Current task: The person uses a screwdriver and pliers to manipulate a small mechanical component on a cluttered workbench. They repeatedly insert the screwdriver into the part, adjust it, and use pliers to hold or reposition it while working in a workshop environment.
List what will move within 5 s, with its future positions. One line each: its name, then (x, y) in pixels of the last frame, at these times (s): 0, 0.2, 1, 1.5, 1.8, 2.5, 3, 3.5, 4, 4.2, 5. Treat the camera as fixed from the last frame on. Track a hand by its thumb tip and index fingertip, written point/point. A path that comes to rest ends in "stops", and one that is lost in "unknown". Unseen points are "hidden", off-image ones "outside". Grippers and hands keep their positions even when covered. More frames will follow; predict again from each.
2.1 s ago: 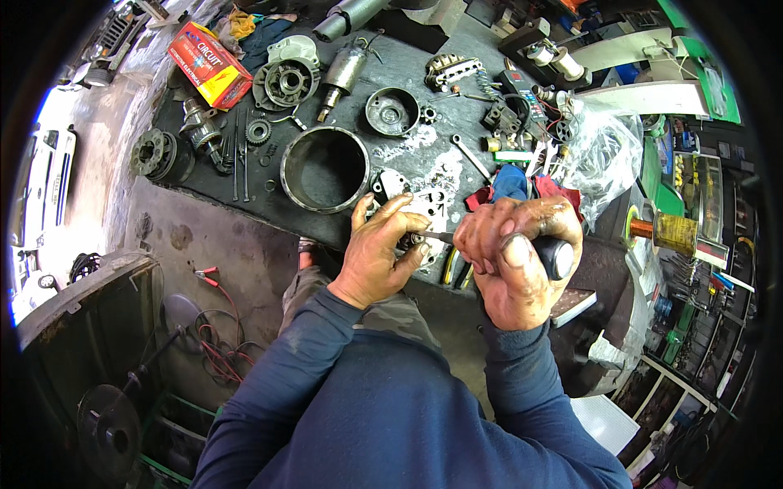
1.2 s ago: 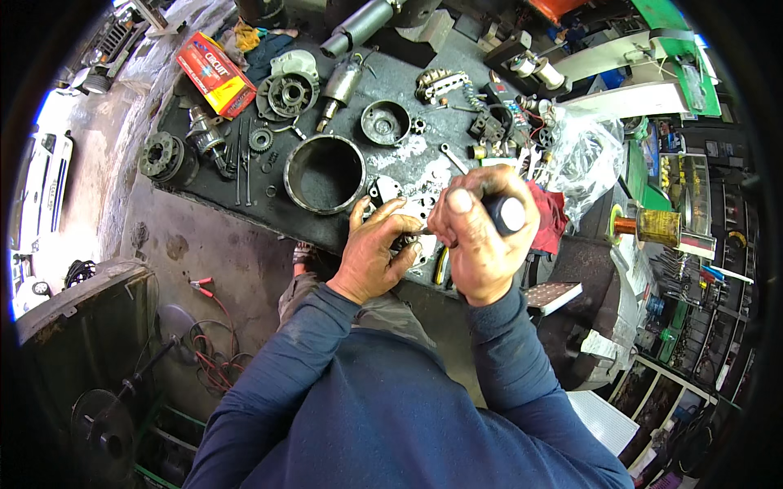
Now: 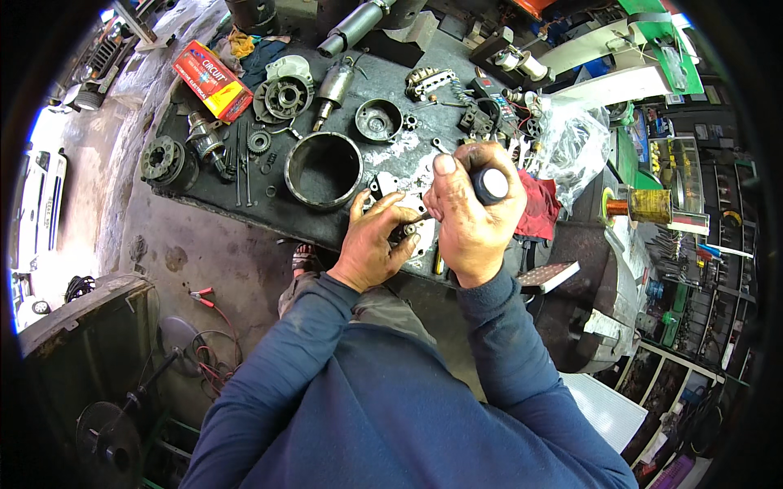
blue-handled screwdriver: (462, 199) (468, 199) (466, 190) (486, 227) (499, 243) (481, 266) (470, 259) (470, 270) (455, 275) (459, 272) (417, 285)
left hand: (414, 240)/(415, 216) (413, 239)/(415, 216) (413, 242)/(410, 216) (413, 245)/(407, 221) (412, 246)/(405, 223) (411, 250)/(404, 228) (412, 251)/(403, 229) (410, 246)/(404, 224) (415, 245)/(408, 220) stops
right hand: (435, 161)/(447, 173) (447, 155)/(460, 165) (443, 151)/(455, 163) (479, 196)/(493, 202) (502, 230)/(511, 231) (480, 279)/(478, 281) (460, 289)/(476, 283) (473, 287)/(477, 290) (432, 286)/(454, 282) (447, 287)/(460, 290) (373, 328)/(386, 321)

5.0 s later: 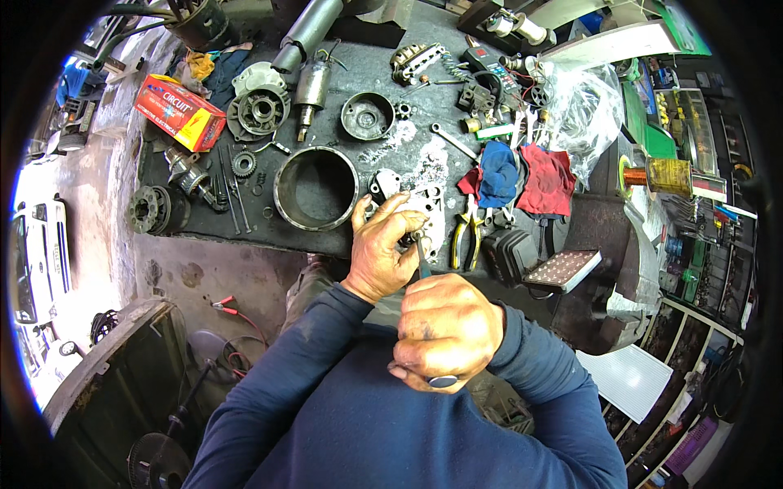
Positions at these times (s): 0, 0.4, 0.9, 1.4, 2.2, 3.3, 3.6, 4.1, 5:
blue-handled screwdriver: (432, 312) (433, 301) (429, 290) (498, 226) (458, 196) (474, 196) (468, 187) (465, 186) (457, 187)
silver starter housing with pinion shaft: (407, 219) (407, 219) (407, 219) (407, 219) (407, 219) (407, 219) (407, 219) (404, 227) (409, 236)
left hand: (420, 241)/(420, 225) (421, 244)/(422, 228) (420, 248)/(424, 230) (428, 245)/(423, 224) (425, 245)/(421, 221) (418, 235)/(406, 210) (418, 236)/(409, 205) (411, 236)/(408, 205) (418, 207)/(416, 187)
right hand: (392, 360)/(404, 356) (397, 354)/(405, 343) (390, 329)/(403, 322) (521, 203)/(532, 192) (423, 158)/(451, 155) (497, 137)/(467, 136) (477, 122)/(459, 127) (452, 129)/(443, 133) (435, 135)/(429, 135)

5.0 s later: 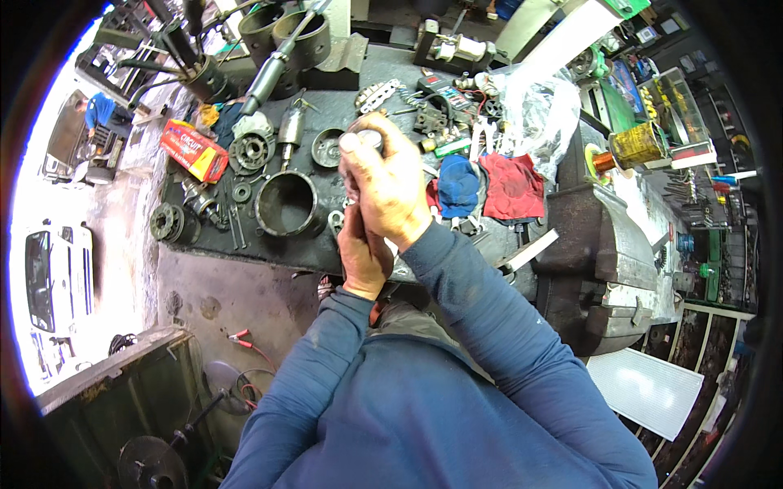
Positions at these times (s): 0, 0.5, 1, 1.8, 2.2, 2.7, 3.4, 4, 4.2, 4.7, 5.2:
blue-handled screwdriver: (367, 177) (357, 179) (358, 183) (348, 188) (374, 184) (381, 177) (386, 178) (371, 178) (368, 171) (378, 178) (376, 176)
yellow-handled pliers: (430, 241) (430, 241) (430, 241) (430, 241) (435, 220) (519, 14) (380, 148) (428, 189) hidden hidden hidden
left hand: (368, 212)/(371, 200) (336, 219)/(364, 198) (370, 214)/(371, 216) (365, 217)/(369, 219) (379, 212)/(378, 212) (384, 208)/(379, 206) (384, 209)/(381, 207) (377, 209)/(375, 210) (376, 209)/(373, 205) (349, 220)/(349, 186) (355, 222)/(343, 186)
right hand: (336, 139)/(341, 142) (325, 146)/(337, 150) (501, 143)/(494, 114) (449, 277)/(451, 265) (418, 261)/(435, 219) (505, 114)/outside (457, 186)/(389, 124) (414, 212)/(438, 179) (366, 186)/(377, 133) (347, 144)/(354, 159) (338, 149)/(346, 156)

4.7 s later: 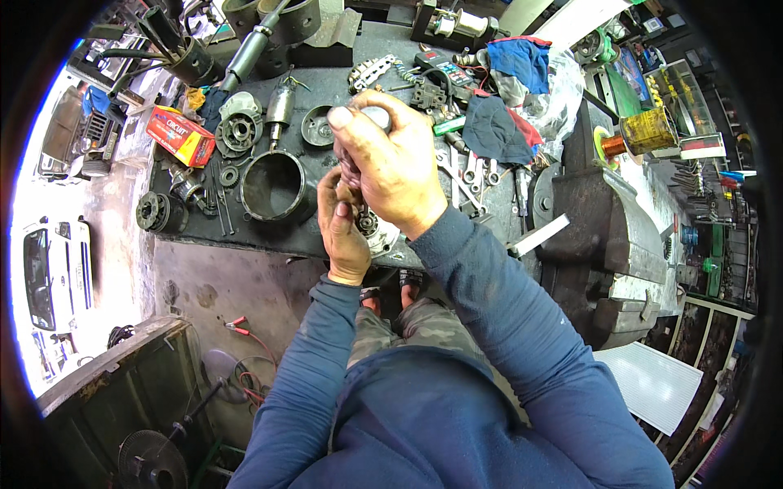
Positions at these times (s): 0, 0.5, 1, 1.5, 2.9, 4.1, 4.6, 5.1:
blue-handled screwdriver: (367, 153) (364, 151) (373, 161) (402, 160) (427, 164) (433, 164) (431, 157) (428, 156)
left hand: (339, 201)/(339, 166) (346, 204)/(333, 166) (389, 234)/(366, 217) (377, 239)/(369, 214) stops
right hand: (331, 116)/(341, 133) (321, 122)/(331, 130) (350, 105)/(353, 125) (411, 92)/(401, 121) (469, 105)/(442, 130) (482, 108)/(453, 134) (473, 99)/(448, 128) (466, 100)/(442, 124)

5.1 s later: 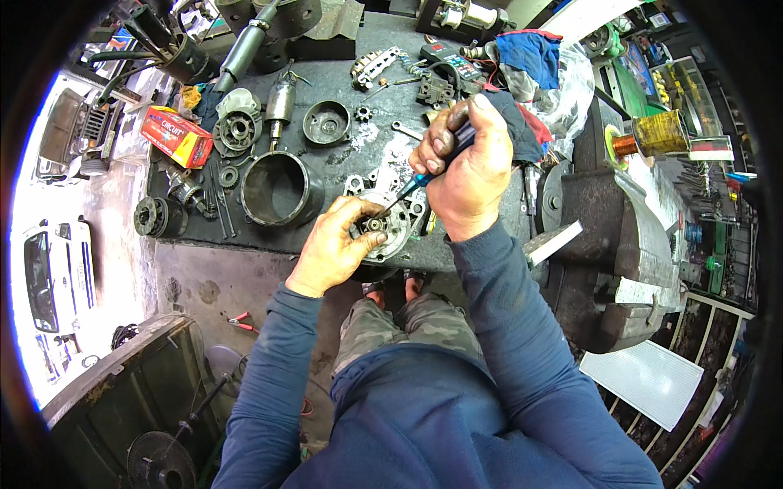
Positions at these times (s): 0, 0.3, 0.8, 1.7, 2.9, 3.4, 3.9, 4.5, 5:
blue-handled screwdriver: (440, 160) (438, 160) (441, 178) (428, 127) (428, 118) (411, 174) (419, 172) (430, 174) (429, 172)
left hand: (380, 239)/(381, 212) (381, 239)/(381, 212) (386, 235)/(374, 210) (380, 235)/(370, 220) (380, 235)/(374, 212) (391, 230)/(378, 212) (382, 234)/(378, 208) (404, 211)/(388, 190) (408, 204)/(387, 175)
right hand: (481, 100)/(456, 126) (472, 98)/(447, 124) (484, 119)/(456, 146) (413, 127)/(430, 111) (403, 118)/(405, 103) (438, 86)/(401, 113) (438, 95)/(407, 118) (454, 103)/(427, 131) (449, 103)/(425, 129)

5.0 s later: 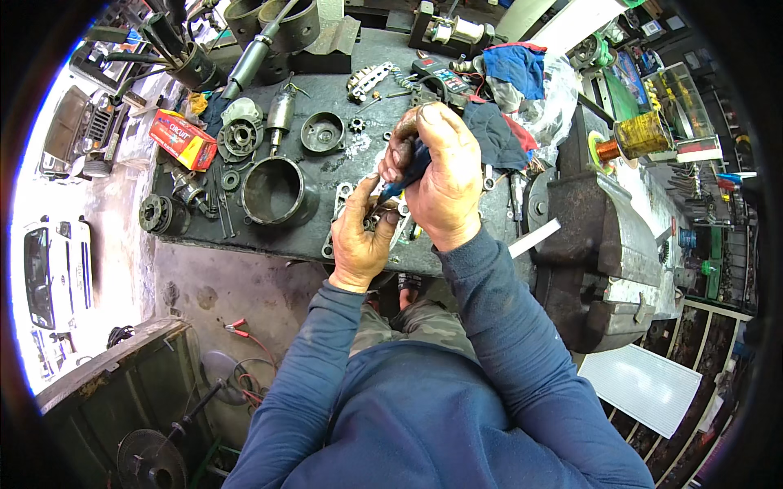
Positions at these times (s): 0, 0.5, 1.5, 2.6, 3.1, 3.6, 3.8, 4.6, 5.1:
blue-handled screwdriver: (407, 171) (408, 167) (393, 162) (393, 163) (387, 168) (379, 168) (376, 169) (375, 176) (374, 188)
yellow-handled pliers: (415, 227) (415, 227) (424, 161) (437, 92) (453, 15) (430, 3) (367, 108) (375, 111) (388, 122)
left hand: (395, 206)/(376, 180) (391, 198)/(380, 185) (384, 194)/(377, 187) (383, 197)/(378, 191) (382, 198)/(374, 194) (377, 202)/(369, 197) (378, 203)/(368, 199) (383, 202)/(375, 196) (382, 204)/(378, 197)
right hand: (424, 109)/(404, 134) (439, 104)/(407, 110) (398, 189)/(434, 164) (463, 164)/(439, 82) (456, 111)/(450, 14) (453, 102)/outside (420, 165)/(351, 77) (358, 166)/(370, 105) (364, 170)/(381, 120)

